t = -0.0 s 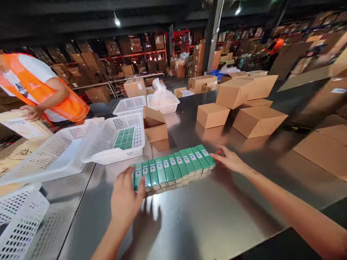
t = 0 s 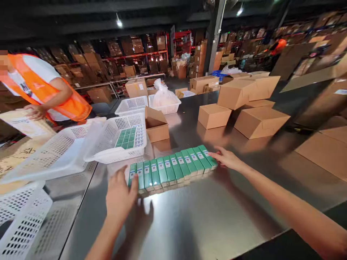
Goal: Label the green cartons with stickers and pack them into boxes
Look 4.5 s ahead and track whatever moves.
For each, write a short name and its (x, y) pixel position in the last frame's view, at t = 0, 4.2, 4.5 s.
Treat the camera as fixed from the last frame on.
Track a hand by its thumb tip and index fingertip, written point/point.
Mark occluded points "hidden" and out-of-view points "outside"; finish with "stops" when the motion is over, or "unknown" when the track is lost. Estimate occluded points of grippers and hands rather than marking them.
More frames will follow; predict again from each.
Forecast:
bunch of four green cartons: (201, 160) (284, 219) (311, 252)
right hand: (209, 153)/(214, 149) (267, 209)/(251, 182) (299, 252)/(267, 207)

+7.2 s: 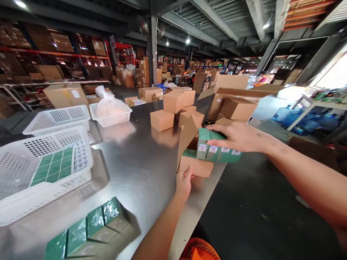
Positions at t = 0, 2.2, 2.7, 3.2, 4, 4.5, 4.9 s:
bunch of four green cartons: (190, 154) (190, 154) (190, 154) (190, 154) (178, 172) (173, 176) hidden
bunch of four green cartons: (218, 147) (196, 145) (196, 145) (196, 145) (171, 163) (168, 165) hidden
bunch of four green cartons: (87, 235) (80, 240) (177, 144) (195, 132) (166, 154) (164, 155) hidden
small brown cardboard box: (196, 160) hidden (193, 164) (195, 155) (172, 168) (172, 169) (175, 167)
right hand: (208, 141)/(205, 130) outside/(67, 235) (174, 142)/(173, 122) (186, 132)/(188, 123) (190, 148)/(180, 144) (179, 152)/(171, 137) (186, 157)/(177, 144)

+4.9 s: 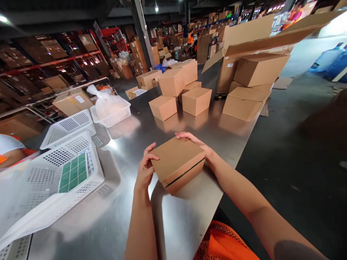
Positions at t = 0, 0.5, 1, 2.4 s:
left hand: (161, 164)/(155, 159) (171, 181)/(175, 167) (178, 187)/(180, 175) (165, 180)/(158, 191)
right hand: (190, 151)/(178, 135) (202, 165)/(194, 158) (206, 172)/(195, 163) (201, 163)/(191, 154)

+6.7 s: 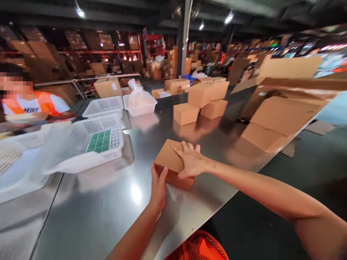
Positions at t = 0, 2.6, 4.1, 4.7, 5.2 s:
small brown cardboard box: (176, 165) (163, 176) (173, 175) (169, 176) (169, 177)
block of twelve green cartons: hidden (158, 173) (178, 178) (170, 179) (169, 180)
clear plastic wrap: hidden (158, 172) (177, 177) (170, 178) (169, 179)
left hand: (164, 166)/(158, 159) (142, 181)/(135, 166) (159, 196)/(164, 194) (144, 182)/(147, 178) (151, 164)/(142, 181)

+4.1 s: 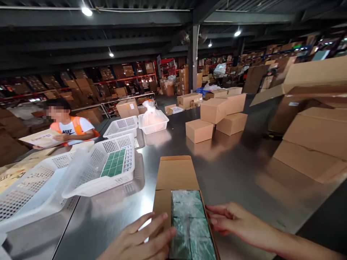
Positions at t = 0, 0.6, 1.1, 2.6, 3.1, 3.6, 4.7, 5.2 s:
small brown cardboard box: (184, 217) (179, 216) (178, 216) (152, 223) (113, 226) (65, 244) (129, 168) (141, 152)
block of twelve green cartons: (190, 222) (181, 222) (180, 223) (154, 228) hidden hidden (108, 230) (113, 226)
clear plastic wrap: (189, 220) (181, 220) (180, 221) (154, 227) hidden hidden (109, 224) (114, 220)
left hand: (166, 247)/(172, 245) (148, 225)/(153, 218) (158, 197)/(148, 219) (136, 205)/(150, 230) unknown
right hand: (207, 219)/(200, 222) (209, 211)/(202, 216) (198, 192)/(200, 216) (171, 197)/(152, 235) outside/(141, 192) outside/(102, 195) unknown

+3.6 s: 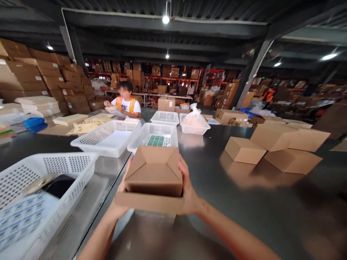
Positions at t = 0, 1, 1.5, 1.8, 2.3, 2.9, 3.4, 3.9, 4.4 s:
small brown cardboard box: (154, 177) (184, 151) (191, 145) (189, 143) stops
clear plastic wrap: hidden (158, 184) (158, 185) (163, 185) (167, 185) (166, 186) (168, 190) (170, 192) (179, 188)
left hand: (138, 192)/(131, 163) (134, 171)/(143, 169) (139, 180)/(147, 175) (143, 178)/(148, 176) (143, 178)/(148, 176) (143, 177)/(149, 173) stops

